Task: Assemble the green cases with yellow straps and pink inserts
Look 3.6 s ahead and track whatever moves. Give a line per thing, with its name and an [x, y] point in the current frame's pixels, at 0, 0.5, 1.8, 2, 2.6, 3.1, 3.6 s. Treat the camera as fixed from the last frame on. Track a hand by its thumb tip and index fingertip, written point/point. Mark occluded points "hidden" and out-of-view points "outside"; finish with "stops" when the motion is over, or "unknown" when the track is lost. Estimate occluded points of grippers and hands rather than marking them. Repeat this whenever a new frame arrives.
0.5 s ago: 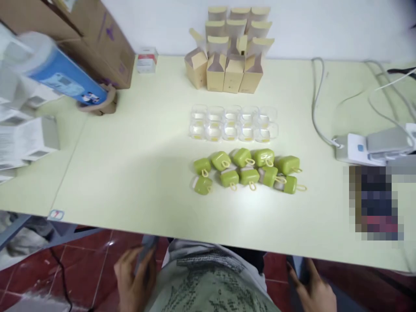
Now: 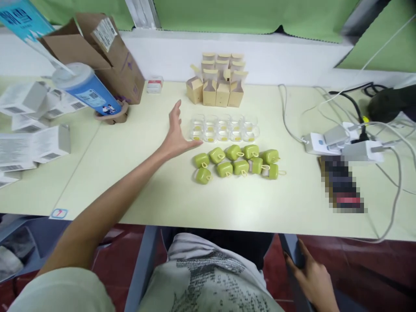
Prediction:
left hand: [206, 143]/[181, 100] [214, 142]/[186, 104] [202, 142]/[192, 115] [194, 134]/[187, 110] [196, 140]/[193, 121] stops
right hand: [288, 255]/[290, 246] [319, 120]/[305, 122] [271, 130]/[265, 139] [274, 128]/[265, 136] [258, 142]/[258, 128] [256, 142]/[257, 122] [255, 145]/[256, 115]

